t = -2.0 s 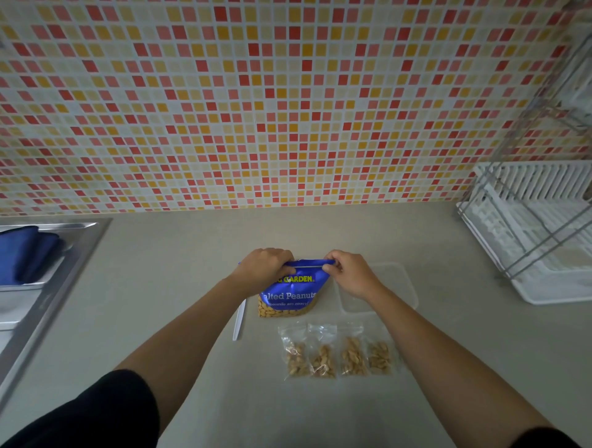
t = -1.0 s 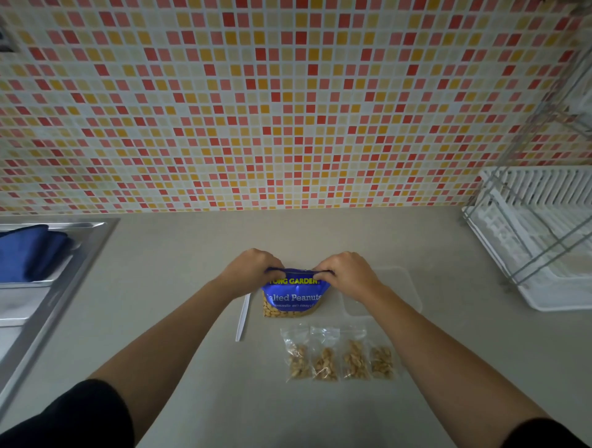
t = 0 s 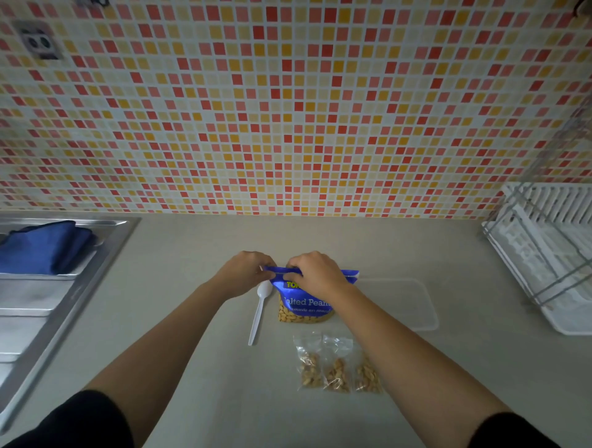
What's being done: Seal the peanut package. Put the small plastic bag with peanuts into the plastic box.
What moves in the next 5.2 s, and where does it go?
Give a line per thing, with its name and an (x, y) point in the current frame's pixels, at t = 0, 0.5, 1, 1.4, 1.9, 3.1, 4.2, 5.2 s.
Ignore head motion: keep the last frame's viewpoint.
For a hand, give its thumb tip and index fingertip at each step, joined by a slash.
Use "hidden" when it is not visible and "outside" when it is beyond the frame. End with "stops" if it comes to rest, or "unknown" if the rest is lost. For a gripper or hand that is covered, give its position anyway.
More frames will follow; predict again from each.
small clear bag of peanuts: (309, 364) (309, 364) (309, 364) (309, 364) (309, 364) (306, 360) (310, 358) (310, 383)
left hand: (272, 269)/(273, 267) (274, 270)/(273, 271) (275, 270)/(273, 270) (271, 271)/(268, 270) (269, 278)/(265, 260) (301, 339)/(303, 334) (313, 368)/(312, 359) (307, 352)/(310, 342)
right hand: (286, 272)/(288, 271) (296, 271)/(301, 270) (332, 273)/(337, 273) (345, 275)/(344, 275) (347, 278)/(349, 266) (321, 333)/(321, 331) (324, 338)/(322, 341) (337, 345)/(334, 341)

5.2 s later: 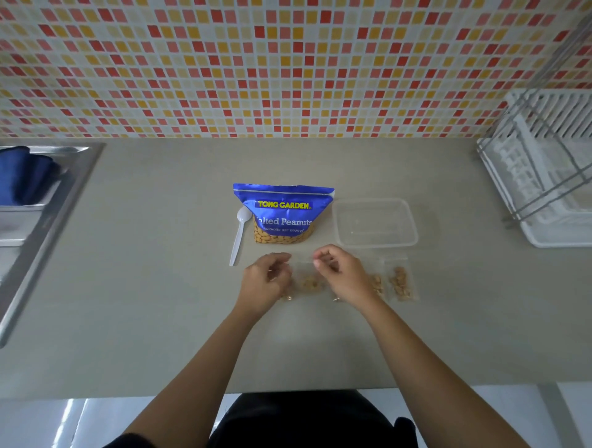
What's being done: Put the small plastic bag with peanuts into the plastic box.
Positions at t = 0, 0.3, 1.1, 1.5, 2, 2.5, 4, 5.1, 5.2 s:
small clear bag of peanuts: (309, 278) (311, 278) (330, 292) (334, 291) (333, 281) (327, 281) (305, 286) (323, 304) (323, 304)
small clear bag of peanuts: (338, 298) (338, 298) (338, 298) (338, 298) (338, 298) (338, 298) (338, 278) (342, 286) (342, 285)
left hand: (286, 268)/(289, 259) (307, 261)/(310, 265) (323, 264)/(321, 268) (316, 262)/(313, 270) (312, 253)/(315, 259) (313, 252)/(313, 257) (295, 297)/(293, 295) (334, 260)/(335, 261) (335, 260)/(336, 261)
right hand: (315, 261)/(313, 257) (324, 253)/(324, 249) (337, 260)/(334, 264) (342, 255)/(339, 260) (338, 247)/(337, 251) (334, 244)/(332, 253) (345, 283)/(344, 266) (347, 256)/(345, 255) (346, 255)/(345, 254)

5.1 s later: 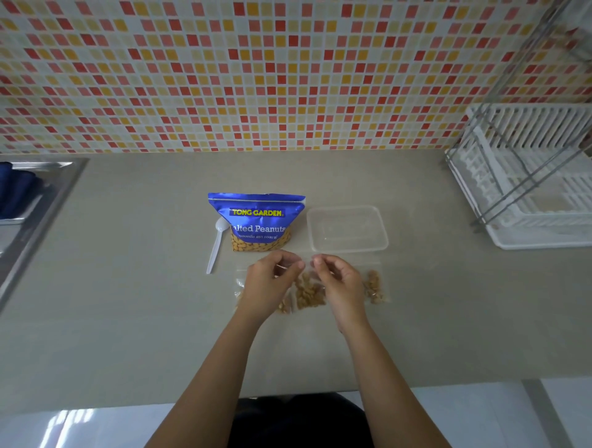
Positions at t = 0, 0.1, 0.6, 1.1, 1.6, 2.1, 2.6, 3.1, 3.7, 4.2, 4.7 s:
small clear bag of peanuts: hidden hidden hidden hidden (338, 294) (341, 286) (340, 287) (346, 292) (353, 290) (331, 287) (325, 291)
left hand: (302, 263)/(302, 264) (303, 263)/(304, 264) (303, 259)/(303, 261) (299, 259)/(296, 264) (302, 284)/(299, 277) (298, 282)/(283, 274) (331, 274)/(330, 272) (341, 272)/(341, 274) (330, 272)/(332, 276) (317, 284)/(315, 280) (313, 278)/(307, 273)
right hand: (315, 259)/(313, 258) (313, 258)/(312, 257) (314, 254)/(310, 258) (325, 253)/(322, 255) (340, 266)/(335, 260) (345, 287)/(339, 274) (347, 273)/(350, 265) (348, 268)/(348, 270) (355, 263)/(356, 269) (368, 270)/(368, 260) (363, 293)/(367, 280)

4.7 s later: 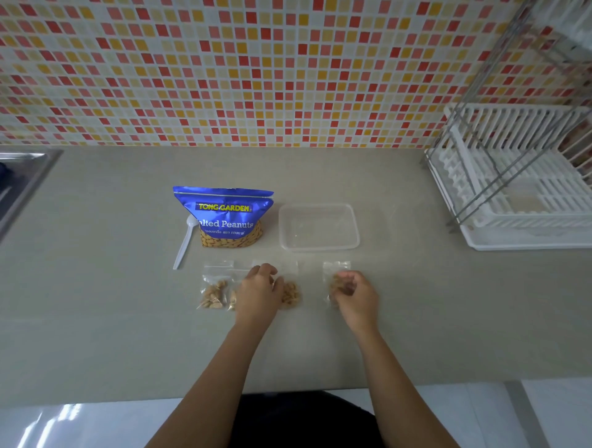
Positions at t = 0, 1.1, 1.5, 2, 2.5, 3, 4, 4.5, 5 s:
small clear bag of peanuts: (290, 288) (296, 278) stops
small clear bag of peanuts: (338, 282) (311, 284) (313, 286) (317, 283) (318, 282) (316, 292) stops
clear plastic box lid: (319, 226) (319, 226) (319, 226) (319, 226) (319, 226) (319, 226) (323, 221) (380, 215) (387, 234)
left hand: (279, 275)/(274, 270) (306, 262)/(306, 258) (311, 262)/(313, 262) (301, 262)/(296, 266) (307, 294)/(300, 280) (309, 288)/(301, 280) (291, 242)/(276, 233) (291, 231)/(285, 219) (286, 239)/(279, 226)
right hand: (332, 292)/(335, 278) (321, 257)/(319, 256) (320, 259)/(317, 260) (325, 257)/(322, 260) (331, 267)/(328, 264) (328, 273)/(332, 266) (350, 248)/(365, 231) (396, 243)/(426, 218) (382, 255)/(416, 253)

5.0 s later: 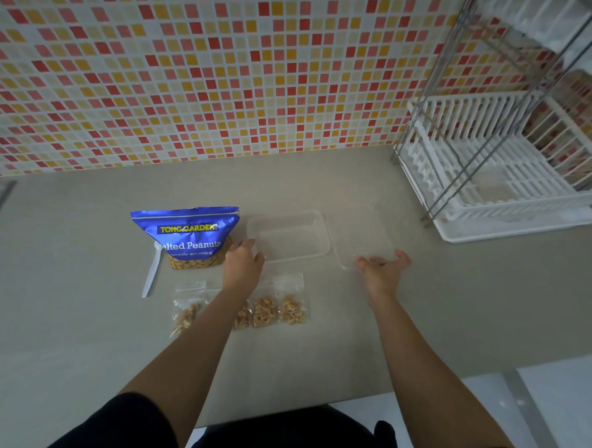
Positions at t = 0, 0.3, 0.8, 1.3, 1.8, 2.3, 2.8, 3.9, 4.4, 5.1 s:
small clear bag of peanuts: (186, 311) (186, 311) (186, 311) (186, 311) (186, 311) (186, 311) (186, 311) (186, 311) (196, 316) (264, 261)
small clear bag of peanuts: (213, 295) (213, 295) (213, 295) (213, 295) (213, 295) (213, 295) (213, 295) (213, 295) (212, 314) (302, 254)
small clear bag of peanuts: (242, 316) (242, 316) (236, 294) (270, 299) (269, 305) (260, 265) hidden (274, 250) (274, 250) hidden
small clear bag of peanuts: (265, 306) (265, 306) (265, 306) (288, 310) (278, 318) (277, 269) (287, 243) (288, 248) stops
small clear bag of peanuts: (292, 303) (292, 303) (289, 289) (323, 297) (304, 306) (324, 273) (307, 235) (303, 244) (303, 244) hidden
left hand: (258, 253)/(251, 240) (256, 252)/(248, 239) (248, 318)/(250, 314) (273, 305)/(268, 300) (280, 306)/(276, 308) (274, 256)/(272, 264) (276, 239)/(278, 243) (226, 271)/(228, 272) (201, 325)/(200, 302) (252, 261)/(258, 242)
right hand: (358, 259)/(391, 253) (354, 262)/(392, 257) (279, 315)/(272, 295) (319, 313)/(320, 296) (293, 320)/(311, 295) (317, 256)/(325, 248) (302, 233)/(319, 215) (253, 282)/(251, 272) (222, 322)/(223, 301) (315, 262)/(307, 239)

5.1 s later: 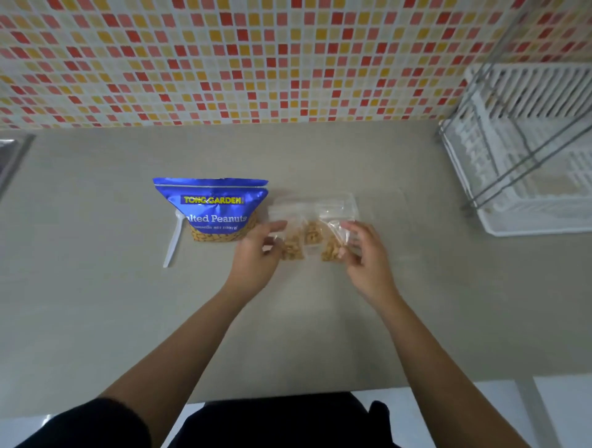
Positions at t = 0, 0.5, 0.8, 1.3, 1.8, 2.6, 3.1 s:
small clear bag of peanuts: (290, 240) (306, 231) stops
small clear bag of peanuts: (334, 237) (328, 223) (333, 229) stops
clear plastic box lid: (388, 222) (388, 222) (387, 219) (413, 197) (346, 214) (319, 223) (319, 222)
left hand: (279, 241)/(286, 221) (289, 231)/(296, 221) (281, 238)/(283, 226) (288, 234)/(285, 223) (303, 212)/(300, 206) (276, 235)/(276, 229) (271, 237)/(263, 227)
right hand: (346, 247)/(339, 221) (342, 224)/(337, 202) (379, 241)/(399, 226) (440, 211)/(454, 199) (382, 201)/(389, 190) (358, 225)/(362, 209) (351, 227)/(365, 210)

